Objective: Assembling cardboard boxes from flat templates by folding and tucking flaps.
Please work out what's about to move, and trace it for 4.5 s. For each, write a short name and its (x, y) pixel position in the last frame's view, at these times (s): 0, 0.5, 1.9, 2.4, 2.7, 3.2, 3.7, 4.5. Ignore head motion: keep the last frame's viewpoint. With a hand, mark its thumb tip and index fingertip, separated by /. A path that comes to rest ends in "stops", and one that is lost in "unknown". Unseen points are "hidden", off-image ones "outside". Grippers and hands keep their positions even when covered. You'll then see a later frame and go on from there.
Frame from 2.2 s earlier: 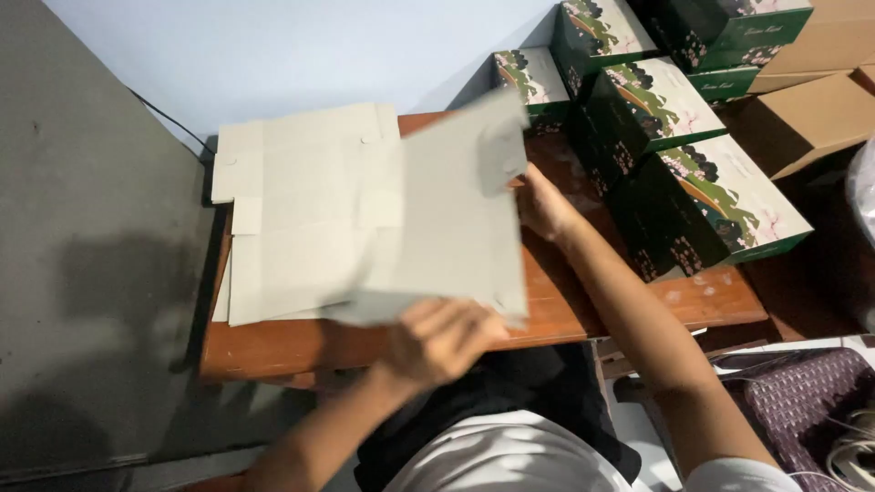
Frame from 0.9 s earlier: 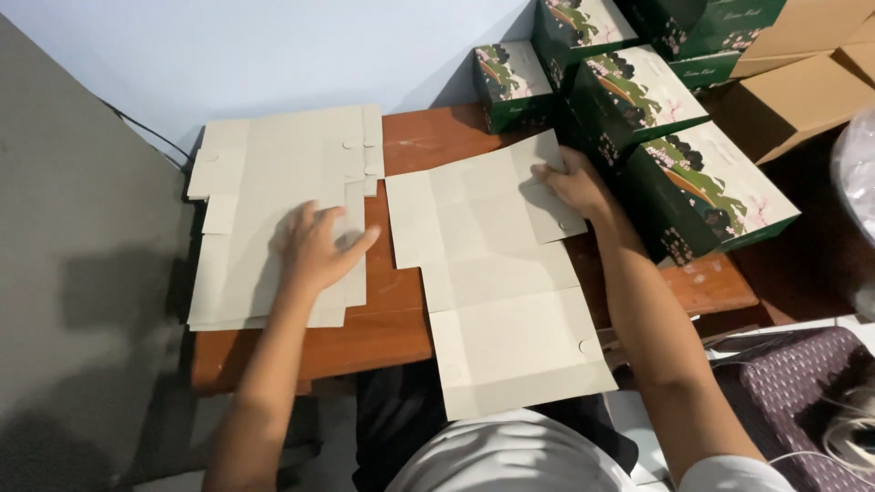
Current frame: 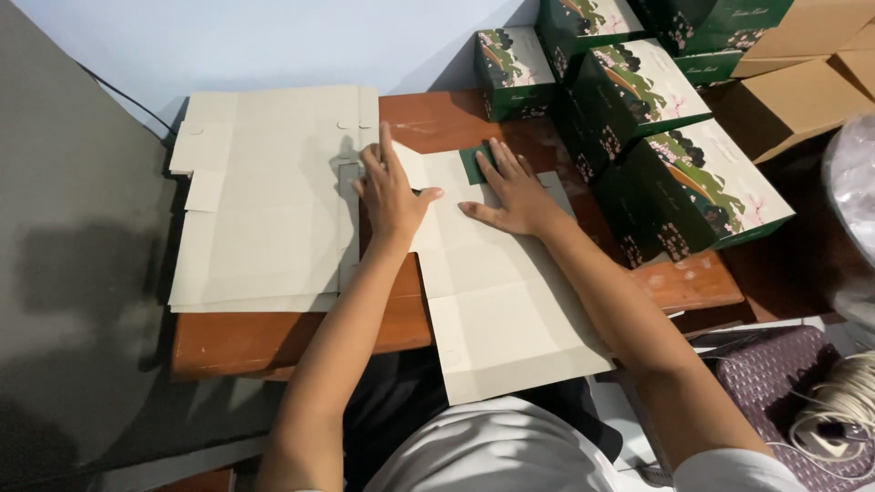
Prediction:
left hand: (439, 192)/(380, 125) (464, 191)/(457, 170) (449, 199)/(438, 202) (453, 196)/(435, 162) (454, 196)/(436, 163) (458, 195)/(436, 155) (406, 182)/(402, 143) (499, 230)/(503, 188)
right hand: (459, 209)/(477, 157) (466, 215)/(481, 152) (462, 207)/(491, 157) (464, 210)/(491, 149) (465, 209)/(493, 151) (493, 213)/(503, 160) (523, 168)/(544, 132) (545, 192)/(579, 155)

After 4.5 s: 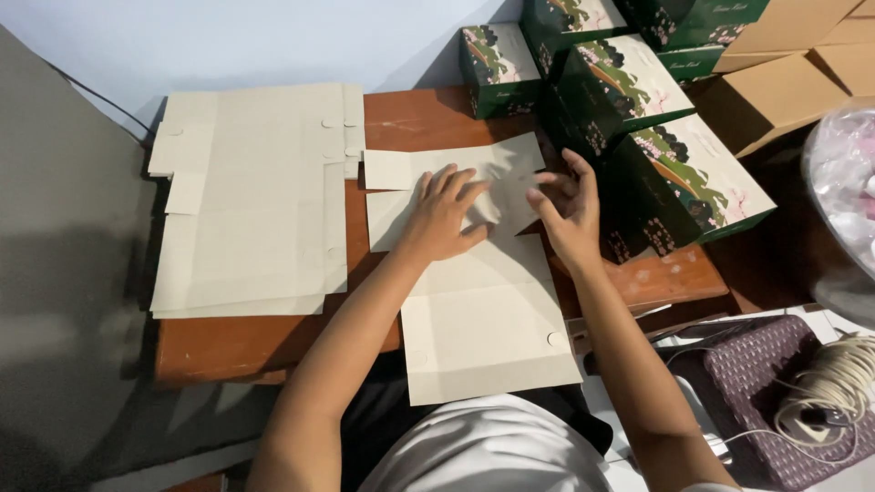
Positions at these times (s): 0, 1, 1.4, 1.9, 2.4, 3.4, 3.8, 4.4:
left hand: (486, 229)/(489, 187) (495, 239)/(490, 189) (495, 238)/(492, 187) (485, 248)/(453, 171) (432, 250)/(372, 195) (458, 267)/(434, 219) (441, 295)/(434, 253) (402, 238)/(393, 187)
right hand: (531, 190)/(563, 153) (509, 249)/(514, 188) (514, 283)/(522, 212) (528, 224)/(559, 173) (528, 226)/(524, 203) (441, 221)/(432, 193) (440, 220)/(432, 192) (523, 275)/(556, 247)

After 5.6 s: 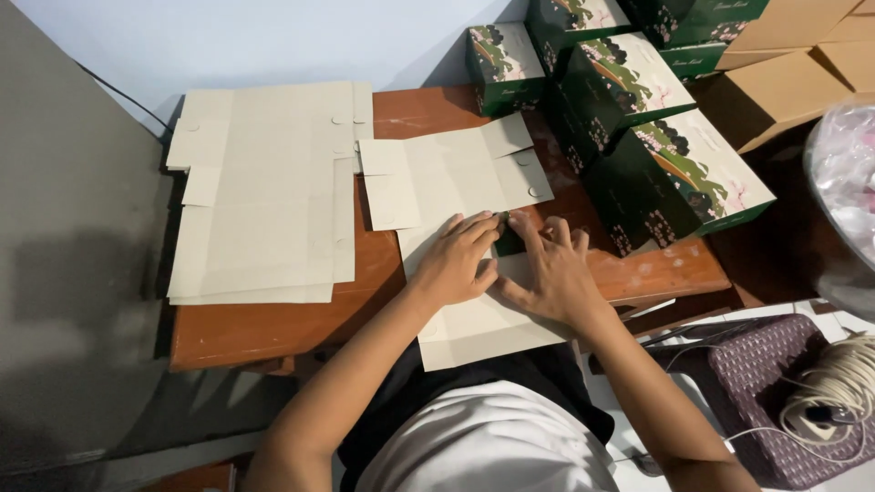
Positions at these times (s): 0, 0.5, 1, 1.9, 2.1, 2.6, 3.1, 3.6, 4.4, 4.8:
flat box template, white with green printed side: (470, 238) (470, 238) (471, 236) (472, 233) (470, 234) (467, 233) (458, 228) stops
left hand: (494, 265)/(499, 238) (495, 269)/(504, 232) (466, 283)/(404, 232) (466, 273)/(444, 244) (463, 272)/(441, 249) (415, 252)/(413, 216) (497, 294)/(495, 242) (499, 305)/(503, 261) (509, 313)/(508, 257) (449, 312)/(387, 265)
right hand: (499, 283)/(515, 218) (519, 285)/(521, 246) (538, 242)/(529, 212) (502, 240)/(521, 214) (503, 240)/(520, 214) (519, 282)/(556, 241) (519, 282)/(539, 258) (496, 302)/(510, 241) (523, 331)/(530, 290) (542, 279)/(552, 239)

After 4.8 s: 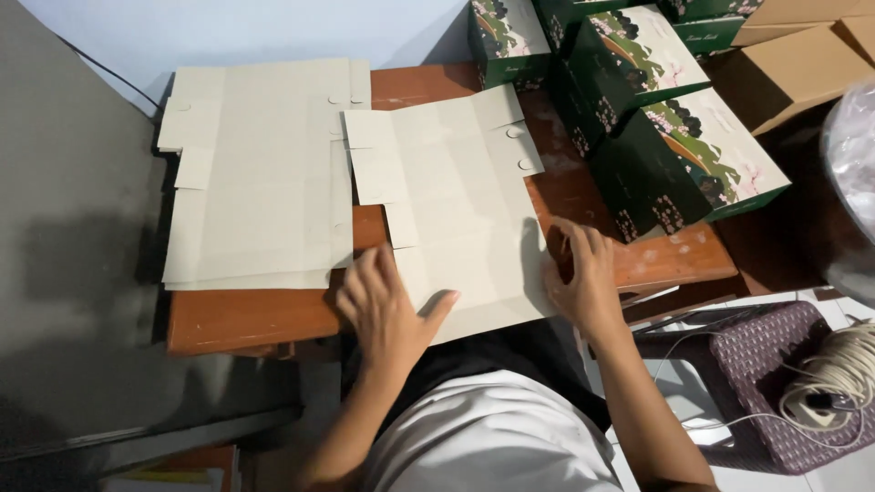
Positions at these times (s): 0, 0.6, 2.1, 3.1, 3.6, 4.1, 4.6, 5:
left hand: (451, 297)/(387, 249) (486, 320)/(449, 265) (452, 308)/(462, 293) (517, 320)/(520, 298) (519, 319)/(519, 294) (452, 324)/(474, 307) (425, 312)/(415, 285) (429, 315)/(431, 316)
right hand: (545, 264)/(557, 223) (486, 273)/(469, 239) (533, 292)/(550, 265) (524, 321)/(528, 296) (530, 309)/(524, 311) (529, 317)/(527, 307) (530, 299)/(526, 296) (528, 297)/(524, 295)

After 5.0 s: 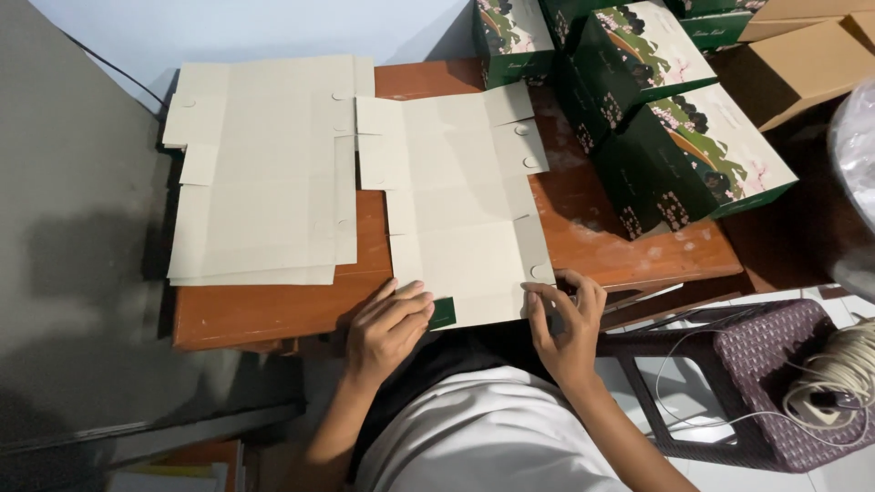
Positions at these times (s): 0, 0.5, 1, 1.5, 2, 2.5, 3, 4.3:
flat box template, white with green printed side: (458, 201) (454, 203) (453, 202) (452, 200) (453, 200) (452, 199) (450, 189) (476, 217)
left hand: (432, 311)/(433, 312) (435, 315)/(427, 331) (433, 297)/(410, 295) (475, 323)/(476, 295) (431, 327)/(432, 301) (434, 292)/(427, 287) (440, 220)/(445, 204) (407, 264)/(421, 267)
right hand: (531, 293)/(527, 291) (509, 317)/(529, 285) (529, 287)/(533, 283) (472, 312)/(472, 300) (527, 296)/(522, 284) (508, 275)/(523, 271) (489, 190)/(501, 154) (527, 248)/(535, 206)

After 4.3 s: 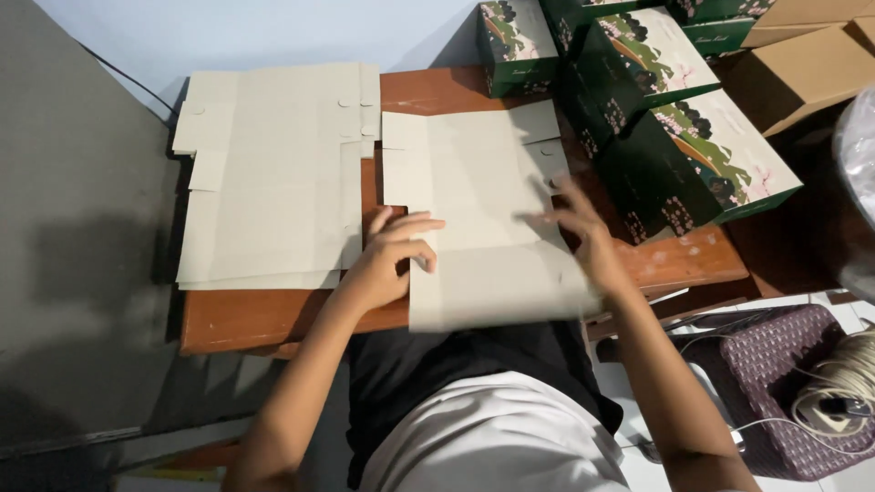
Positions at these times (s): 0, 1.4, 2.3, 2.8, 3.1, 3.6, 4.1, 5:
flat box template, white with green printed side: (481, 221) (468, 188) (491, 223) (482, 260) (470, 233) (472, 244) (477, 247) (489, 239)
left hand: (413, 269)/(427, 272) (438, 240)/(393, 185) (433, 280)/(434, 301) (426, 218)/(429, 213) (456, 188)/(436, 121) (448, 179)/(457, 165) (475, 218)/(455, 154) (403, 163)/(385, 146)
right hand: (532, 252)/(540, 211) (515, 227)/(561, 159) (543, 261)/(554, 255) (538, 279)/(519, 246) (521, 234)/(499, 209) (498, 184)/(479, 121) (492, 198)/(485, 156) (531, 178)/(553, 152)

